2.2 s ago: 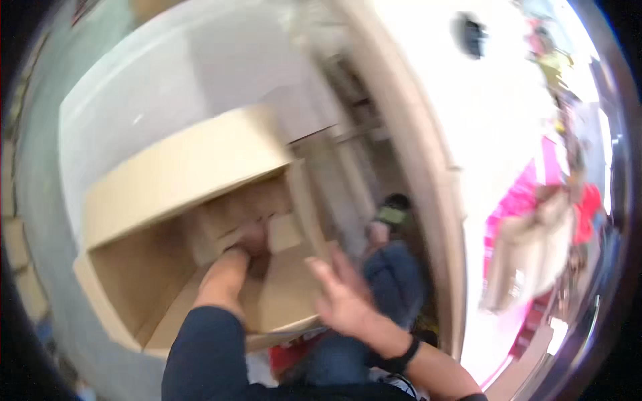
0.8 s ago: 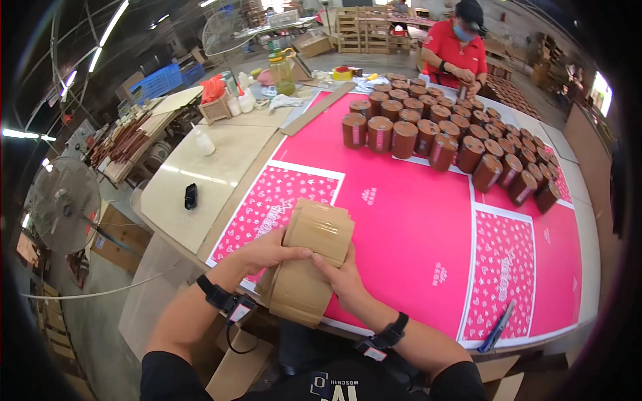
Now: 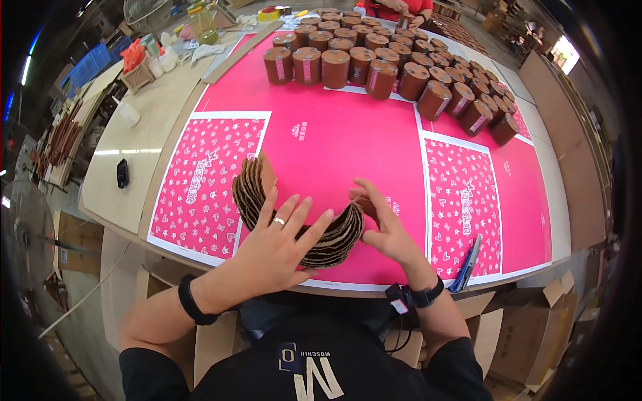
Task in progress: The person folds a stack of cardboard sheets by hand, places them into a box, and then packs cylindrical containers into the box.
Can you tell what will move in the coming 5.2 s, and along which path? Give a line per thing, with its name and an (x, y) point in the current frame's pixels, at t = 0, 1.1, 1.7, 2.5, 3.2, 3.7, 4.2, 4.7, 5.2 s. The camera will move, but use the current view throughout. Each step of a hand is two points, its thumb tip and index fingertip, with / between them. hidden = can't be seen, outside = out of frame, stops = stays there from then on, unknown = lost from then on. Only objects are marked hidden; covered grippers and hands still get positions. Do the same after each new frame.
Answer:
left hand: (312, 269)/(332, 213) (310, 274)/(331, 264) (315, 283)/(322, 266) (310, 287)/(321, 280) (293, 284)/(302, 280) (314, 281)/(313, 270) (311, 280)/(327, 268) (314, 280)/(331, 266) (313, 287)/(334, 275)
right hand: (360, 238)/(356, 182) (378, 242)/(384, 223) (365, 260)/(359, 251) (358, 273)/(352, 263) (348, 274)/(346, 265) (357, 272)/(343, 257) (336, 278)/(342, 248) (350, 272)/(348, 250) (367, 243)/(368, 220)

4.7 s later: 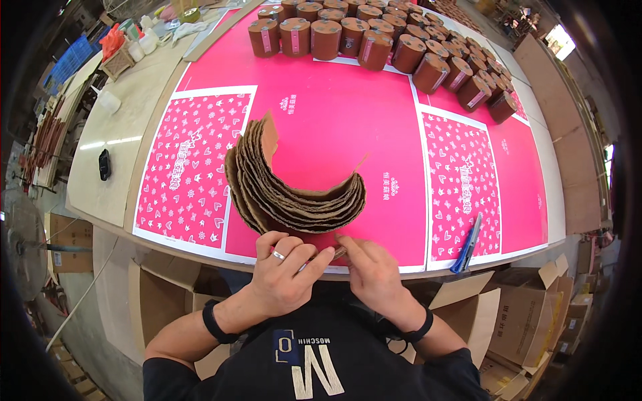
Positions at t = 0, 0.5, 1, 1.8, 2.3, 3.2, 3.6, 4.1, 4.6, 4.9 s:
left hand: (312, 266)/(329, 250) (311, 274)/(333, 261) (304, 268)/(326, 255) (311, 278)/(334, 264) (314, 265)/(335, 251) (313, 271)/(331, 259) (314, 268)/(334, 256) (316, 271)/(330, 261) (317, 266)/(332, 256) (317, 266)/(333, 254)
right hand: (349, 255)/(346, 233) (367, 225)/(368, 200) (374, 241)/(376, 225) (353, 250)/(348, 244) (352, 254)/(347, 244) (356, 250)/(354, 243) (358, 252)/(356, 242) (357, 247)/(360, 235) (355, 246)/(354, 235) (347, 243)/(343, 230)

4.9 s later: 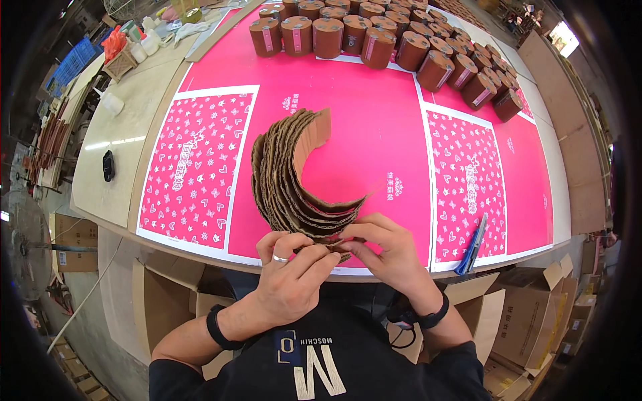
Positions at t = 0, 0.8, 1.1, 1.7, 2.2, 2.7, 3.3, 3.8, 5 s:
stack of brown cardboard sheets: (284, 194) (285, 190) (286, 185) (285, 186) (290, 181) (291, 176) (291, 174) (293, 170) (295, 169)
left hand: (318, 267)/(334, 255) (312, 263)/(332, 249) (312, 266)/(329, 254) (313, 268)/(329, 257) (319, 265)/(336, 253) (322, 262)/(337, 253) (322, 265)/(340, 250) (321, 261)/(342, 248) (323, 255)/(335, 237)
right hand: (349, 244)/(345, 231) (355, 249)/(346, 236) (347, 252)/(338, 238) (360, 244)/(363, 231) (362, 251)/(352, 243) (363, 232)/(370, 214) (361, 246)/(359, 237) (365, 247)/(362, 237) (362, 249)/(351, 238)

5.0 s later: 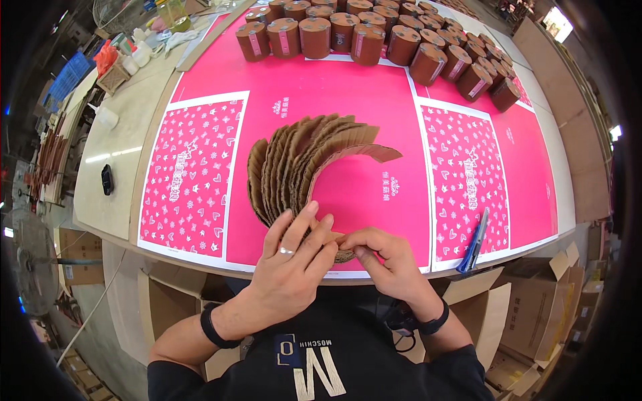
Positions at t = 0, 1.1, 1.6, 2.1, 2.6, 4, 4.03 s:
stack of brown cardboard sheets: (286, 175) (252, 209) (275, 221) (285, 210) (276, 190) (252, 176) (253, 175)
left hand: (318, 260)/(329, 242) (304, 245)/(302, 234) (307, 225)/(292, 216) (303, 219)/(288, 200) (287, 204)/(272, 194) (241, 191)/(230, 184) (242, 191)/(231, 184)
right hand: (358, 252)/(346, 242) (329, 236)/(331, 220) (334, 217)/(338, 198) (336, 203)/(337, 179) (306, 188)/(306, 170) (265, 189)/(275, 165) (263, 184)/(270, 160)

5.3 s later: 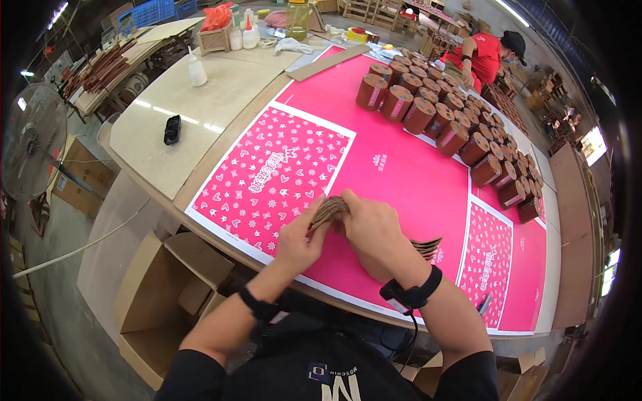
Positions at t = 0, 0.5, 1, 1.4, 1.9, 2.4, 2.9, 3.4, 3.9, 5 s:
stack of brown cardboard sheets: (356, 223) (363, 223) (370, 255) (355, 245) (359, 239) (367, 231) (375, 233) (383, 227) (374, 222) (368, 223)
left hand: (323, 222)/(319, 194) (319, 224)/(320, 199) (374, 227)/(375, 189) (381, 259)/(388, 241) (391, 261)/(386, 239) (400, 242)/(387, 229) (385, 246)/(376, 230) (376, 239)/(372, 227) (356, 237)/(348, 220) (336, 243)/(343, 212)
right hand: (344, 213)/(350, 203) (359, 231)/(368, 205) (384, 245)/(378, 228) (393, 273)/(408, 233) (399, 264)/(411, 238) (405, 239)/(418, 216) (401, 245)/(411, 232) (401, 234)/(411, 222) (388, 232)/(398, 223) (367, 226)/(378, 216)

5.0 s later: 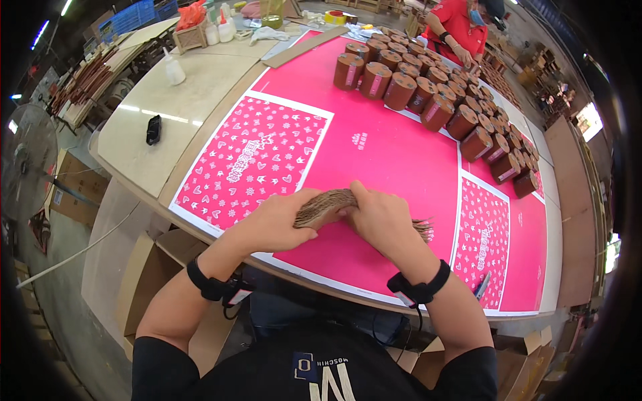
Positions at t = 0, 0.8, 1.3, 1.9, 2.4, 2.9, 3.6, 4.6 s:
stack of brown cardboard sheets: (349, 204) (349, 199) (347, 215) (352, 217) (353, 216) (361, 197) (383, 199) (365, 216)
left hand: (316, 227)/(322, 194) (318, 220)/(305, 179) (314, 228)/(315, 197) (326, 233)/(300, 193) (311, 228)/(310, 203) (326, 246)/(316, 209) (351, 256)/(350, 214) (346, 274)/(355, 257)
right hand: (348, 207)/(359, 196) (351, 217)/(366, 203) (330, 224)/(329, 201) (329, 203)/(331, 188) (357, 228)/(369, 209) (368, 212)/(385, 202) (396, 227)/(411, 195) (384, 263)/(392, 236)

